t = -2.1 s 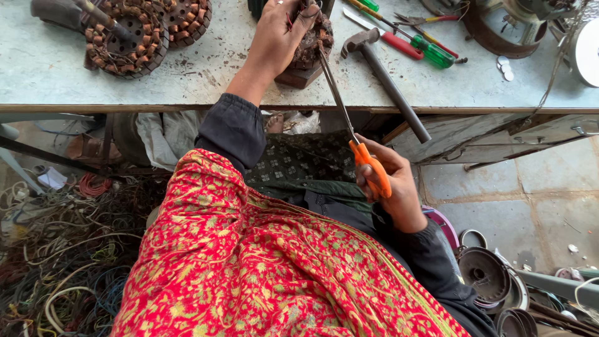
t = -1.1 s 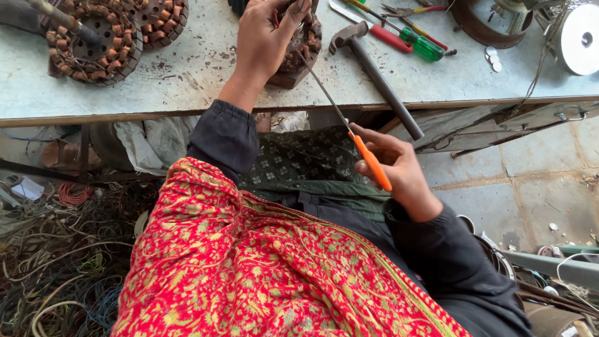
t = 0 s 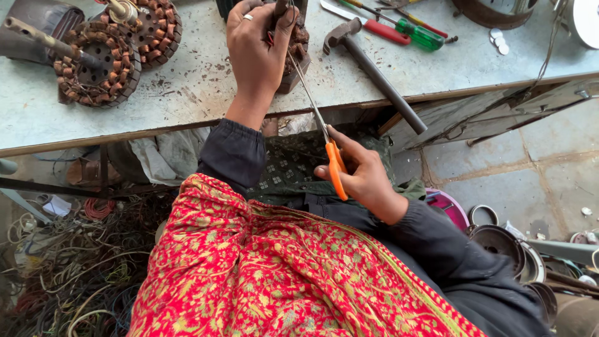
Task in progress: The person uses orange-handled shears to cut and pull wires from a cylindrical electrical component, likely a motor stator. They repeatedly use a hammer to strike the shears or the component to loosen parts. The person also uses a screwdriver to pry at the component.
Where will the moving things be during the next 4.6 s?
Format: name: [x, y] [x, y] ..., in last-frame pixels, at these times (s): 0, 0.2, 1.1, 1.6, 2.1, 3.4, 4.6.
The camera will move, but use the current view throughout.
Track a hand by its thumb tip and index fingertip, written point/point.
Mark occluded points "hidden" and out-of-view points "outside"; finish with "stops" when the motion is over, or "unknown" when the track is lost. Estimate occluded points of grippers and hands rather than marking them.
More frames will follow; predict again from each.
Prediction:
orange-handled shears: [325, 133] [334, 119] [325, 131] [342, 161] [349, 144] [330, 139] [337, 124]
dark motor stator with shaft and red wires: [286, 39] [288, 48] [296, 53] [295, 47] [294, 49] [294, 47] [299, 48]
left hand: [293, 17]/[284, 11] [289, 17]/[288, 15] [293, 30]/[299, 28] [280, 17]/[272, 41] [287, 24]/[298, 29] [296, 28]/[296, 25] [304, 32]/[306, 21]
right hand: [320, 172]/[328, 129] [383, 132]/[360, 149] [375, 149]/[328, 163] [338, 221]/[353, 152] [338, 196]/[355, 134] [324, 181]/[331, 133] [385, 133]/[342, 154]

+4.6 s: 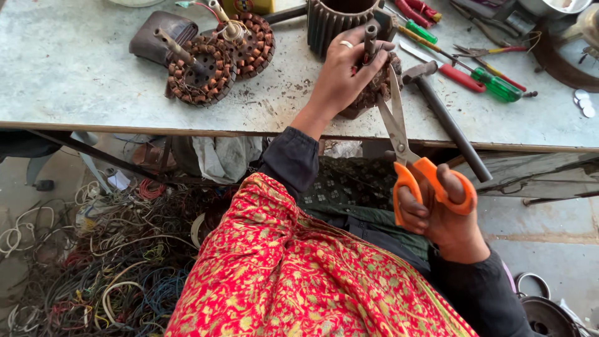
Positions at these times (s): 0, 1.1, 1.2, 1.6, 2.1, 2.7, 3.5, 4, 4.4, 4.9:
orange-handled shears: [401, 148] [395, 159] [395, 162] [395, 149] [396, 149] [390, 153] [399, 146] [359, 150] [320, 145] [302, 144]
dark motor stator with shaft and red wires: [374, 73] [375, 71] [370, 74] [368, 74] [369, 75] [370, 74] [379, 65] [349, 91] stops
left hand: [383, 60]/[386, 50] [382, 54]/[382, 46] [379, 56]/[375, 48] [373, 55]/[378, 51] [374, 56]/[379, 46] [381, 58]/[384, 42] [390, 51]/[396, 32] [349, 134]/[327, 86] [333, 206]/[326, 172] [303, 179]/[290, 156]
right hand: [449, 164]/[399, 177] [414, 192]/[389, 176] [404, 192]/[389, 166] [426, 175]/[387, 165] [423, 172]/[386, 159] [378, 190]/[387, 151] [417, 164]/[402, 173] [376, 194]/[354, 175] [331, 164]/[319, 144] [385, 121]/[382, 109]

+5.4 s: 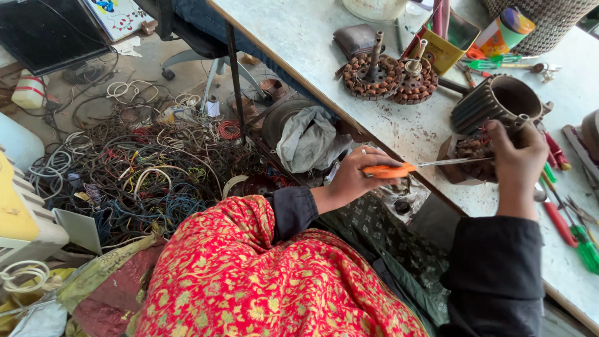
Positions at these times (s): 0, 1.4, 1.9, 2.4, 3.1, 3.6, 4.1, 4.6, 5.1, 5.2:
orange-handled shears: [421, 166] [418, 163] [416, 162] [417, 155] [417, 161] [424, 162] [430, 176] [429, 167] [436, 180] [440, 183]
dark motor stator with shaft and red wires: [489, 154] [482, 150] [473, 149] [472, 150] [483, 152] [485, 149] stops
left hand: [395, 184]/[398, 165] [393, 187]/[403, 167] [390, 182]/[399, 164] [388, 162]/[396, 148] [388, 181]/[396, 159] [396, 189]/[404, 162] [385, 192]/[422, 189] [389, 179]/[410, 169] [399, 214]/[432, 192] [404, 217]/[439, 198]
right hand: [493, 126]/[505, 122] [494, 135]/[511, 133] [488, 129]/[505, 121] [488, 129]/[498, 129] [489, 159]/[506, 155] [462, 164]/[486, 158] [471, 164]/[489, 159] stops

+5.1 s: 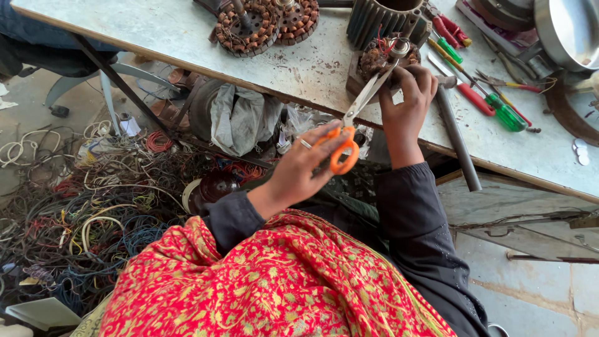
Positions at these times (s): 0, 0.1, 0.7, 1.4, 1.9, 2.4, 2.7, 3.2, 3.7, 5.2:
orange-handled shears: [349, 118] [353, 119] [348, 103] [355, 118] [352, 130] [330, 133] [315, 111] [331, 114] [347, 125] [349, 124]
left hand: [332, 167]/[348, 133] [336, 168]/[356, 137] [325, 132]/[330, 107] [331, 156]/[351, 140] [318, 171]/[350, 159] [285, 157]/[285, 132] [271, 142]/[266, 113] [289, 144]/[302, 126] [309, 161]/[337, 151] [330, 163]/[341, 138]
right hand: [382, 85]/[393, 71] [383, 85]/[393, 71] [382, 85]/[389, 75] [388, 84]/[396, 79] [394, 89]/[400, 67] [396, 93]/[395, 65] [389, 90]/[397, 78] [390, 91]/[399, 84] stops

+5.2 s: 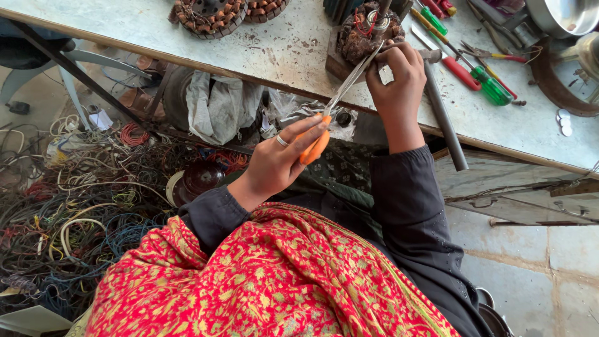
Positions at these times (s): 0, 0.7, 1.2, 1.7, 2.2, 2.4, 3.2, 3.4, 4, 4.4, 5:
orange-handled shears: [329, 108] [323, 102] [325, 104] [327, 112] [331, 112] [334, 107] [316, 87] [320, 89] [322, 96] [321, 88] [314, 89]
left hand: [312, 151]/[321, 124] [301, 138]/[297, 102] [309, 135]/[315, 111] [311, 150]/[328, 129] [317, 152]/[337, 132] [323, 150]/[335, 123] [273, 90]/[286, 81] [282, 98]/[292, 83] [299, 115]/[298, 90] [293, 105]/[294, 79] [279, 114]/[281, 86]

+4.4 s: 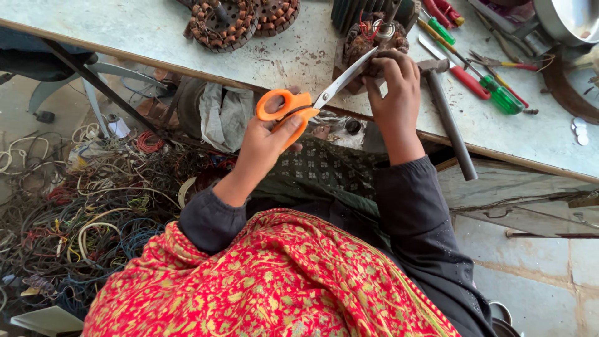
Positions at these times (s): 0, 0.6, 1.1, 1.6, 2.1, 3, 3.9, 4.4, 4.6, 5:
orange-handled shears: [324, 97] [317, 98] [311, 104] [308, 109] [315, 112] [320, 106] [323, 117] [310, 116] [325, 119] [321, 122]
left hand: [296, 114]/[297, 89] [283, 123]/[286, 96] [275, 134]/[281, 111] [288, 141]/[293, 113] [295, 146]/[303, 114] [307, 141]/[312, 115] [331, 159]/[323, 128] [305, 141]/[303, 122] [328, 165]/[327, 142] [331, 163]/[321, 135]
right hand: [369, 77]/[378, 63] [363, 77]/[375, 64] [381, 70]/[389, 63] [366, 72]/[377, 68] stops

